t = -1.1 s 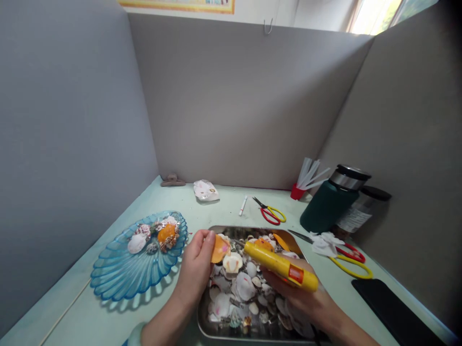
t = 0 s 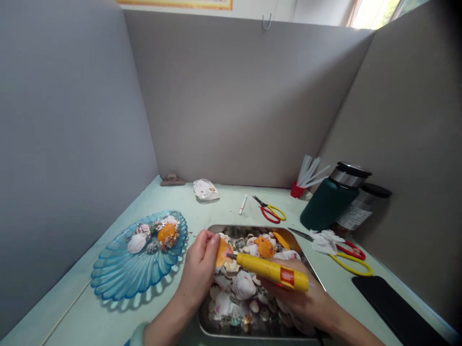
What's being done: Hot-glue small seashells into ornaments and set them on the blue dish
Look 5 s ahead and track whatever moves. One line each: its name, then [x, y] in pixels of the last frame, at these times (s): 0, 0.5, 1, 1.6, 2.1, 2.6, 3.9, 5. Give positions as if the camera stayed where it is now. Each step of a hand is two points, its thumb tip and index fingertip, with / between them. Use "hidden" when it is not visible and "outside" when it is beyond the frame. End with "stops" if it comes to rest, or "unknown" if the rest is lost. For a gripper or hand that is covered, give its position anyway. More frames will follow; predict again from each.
flat orange scallop shell: [223, 253] [225, 258] [221, 250] [222, 254] [221, 251] [221, 253] [222, 254] [213, 237]
left hand: [219, 235]/[219, 247] [224, 239]/[222, 253] [217, 234]/[219, 243] [220, 237]/[219, 249] [218, 236]/[219, 246] [219, 237]/[219, 248] [222, 238]/[220, 249] [221, 234]/[217, 231]
right hand: [263, 284]/[267, 288] [265, 283]/[265, 284] [266, 283]/[258, 276] [266, 279]/[261, 273] [266, 284]/[260, 281] [265, 282]/[260, 278] [264, 282]/[259, 274] [298, 292]/[277, 265]

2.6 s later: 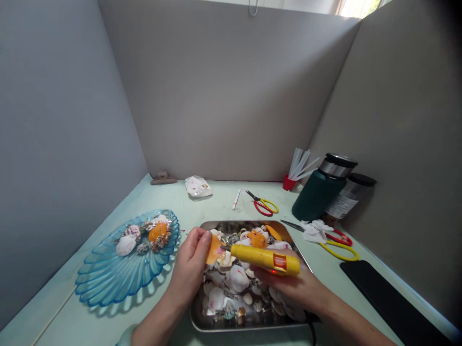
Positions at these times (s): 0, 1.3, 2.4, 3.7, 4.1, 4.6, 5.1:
yellow hot glue gun: [264, 259] [265, 258] [270, 264] [265, 289] stops
flat orange scallop shell: [214, 249] [214, 250] [205, 234] [200, 236] stops
left hand: [211, 234]/[211, 244] [214, 234]/[213, 246] [212, 231]/[209, 228] [208, 228]/[203, 230] stops
right hand: [257, 275]/[253, 271] [257, 274]/[252, 268] [290, 282]/[269, 257] [233, 251]/[238, 254] [228, 264]/[226, 252] [240, 288]/[240, 291] [230, 276]/[233, 277]

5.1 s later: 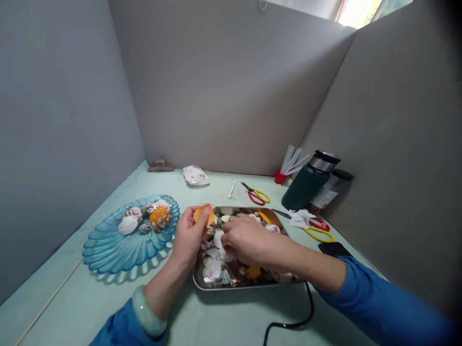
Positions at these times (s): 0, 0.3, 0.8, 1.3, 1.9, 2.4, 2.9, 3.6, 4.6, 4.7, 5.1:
yellow hot glue gun: [253, 271] [253, 271] [253, 271] [253, 271] [253, 271] [253, 271] [253, 271] [253, 271] [280, 216] [276, 208] [280, 199]
flat orange scallop shell: [204, 215] [205, 215] [205, 216] [206, 217] [206, 217] [206, 216] [207, 216] [203, 214] [222, 230] [224, 231] [227, 240]
right hand: [228, 250]/[230, 251] [228, 262]/[226, 260] [228, 258]/[229, 261] [232, 257]/[231, 258] [230, 267]/[231, 265] [227, 270]/[232, 268] [222, 267]/[222, 268] [228, 241]/[228, 244] [276, 239]/[273, 231] [269, 226]/[264, 216] [271, 215]/[266, 204]

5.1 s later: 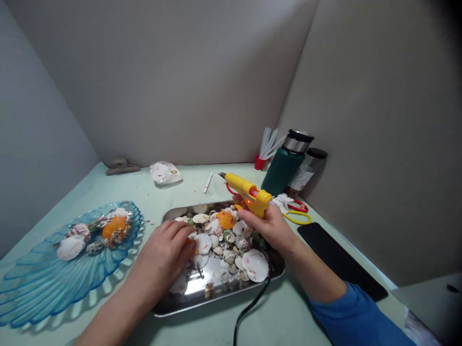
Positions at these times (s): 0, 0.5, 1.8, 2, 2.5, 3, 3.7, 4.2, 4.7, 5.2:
yellow hot glue gun: [247, 193] [247, 200] [245, 205] [245, 206] [248, 202] [248, 204] [245, 206] [222, 199] [225, 205] [227, 208]
flat orange scallop shell: [193, 248] [181, 242] hidden hidden [184, 252] [184, 252] [189, 248] [197, 237] [198, 242] [199, 245]
left hand: [194, 242]/[197, 235] [225, 267]/[221, 271] [202, 237]/[210, 240] [211, 241]/[213, 246] [211, 226]/[208, 230] [189, 233]/[193, 235] [186, 236]/[189, 240] [191, 236]/[194, 236] [200, 231]/[202, 229] [203, 232]/[203, 233]
right hand: [238, 212]/[234, 200] [240, 218]/[237, 208] [238, 222]/[234, 214] [237, 222]/[234, 214] [240, 219]/[236, 207] [239, 219]/[236, 207] [236, 222]/[235, 216] [212, 217]/[211, 212] [213, 224]/[209, 218] [213, 225]/[210, 219]

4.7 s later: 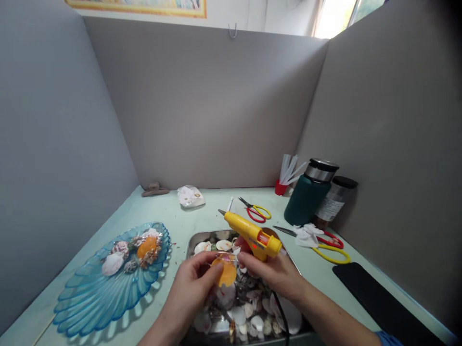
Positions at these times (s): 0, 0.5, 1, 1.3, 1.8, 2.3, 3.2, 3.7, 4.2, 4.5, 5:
yellow hot glue gun: [252, 235] [254, 238] [254, 241] [254, 242] [255, 239] [239, 268] [234, 276] [233, 279] stops
flat orange scallop shell: [225, 271] [227, 275] [228, 279] [228, 280] [217, 266] [204, 254] [204, 257] [205, 261] [201, 256] [202, 257] [205, 261]
small metal hair clip: [225, 254] [223, 258] [222, 259] [223, 260] [217, 250] [202, 243] [203, 242] [202, 242] [201, 243] [201, 243] hidden
left hand: [228, 260]/[228, 257] [232, 261]/[230, 262] [232, 264]/[234, 262] [232, 265]/[233, 268] [221, 252]/[224, 254] [205, 243]/[204, 246] [200, 242]/[203, 249] [204, 243]/[204, 252] [198, 242]/[198, 247] [200, 242]/[199, 249] [205, 244]/[206, 252]
right hand: [240, 254]/[236, 246] [241, 255]/[236, 248] [242, 257]/[239, 250] [241, 259]/[238, 251] [242, 257]/[239, 248] [238, 277]/[233, 270] [242, 281]/[237, 275] [241, 281]/[234, 273] [242, 282]/[236, 275] [244, 282]/[236, 275] [237, 286]/[234, 274]

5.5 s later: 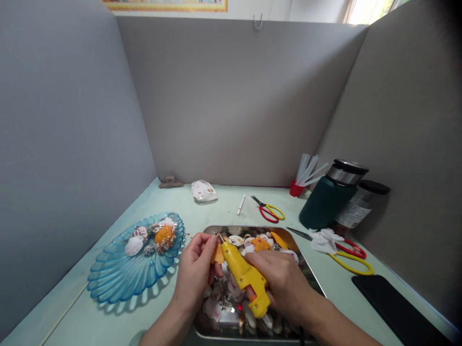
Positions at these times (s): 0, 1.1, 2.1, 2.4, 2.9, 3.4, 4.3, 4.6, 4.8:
yellow hot glue gun: [245, 276] [246, 273] [267, 253] [271, 233] [251, 257] stops
flat orange scallop shell: [218, 253] [219, 250] [173, 161] [228, 239] [224, 241] stops
small metal hair clip: hidden hidden [183, 153] [230, 228] hidden hidden hidden hidden hidden
left hand: [218, 235]/[219, 244] [218, 237]/[219, 241] [187, 174]/[186, 172] [228, 231]/[227, 230] [227, 232]/[225, 231] [227, 231]/[226, 235] stops
right hand: [253, 279]/[247, 270] [254, 278]/[251, 274] [261, 257]/[258, 245] [262, 242]/[260, 243] [256, 266]/[255, 267] [254, 267]/[255, 270] [252, 267]/[254, 271] stops

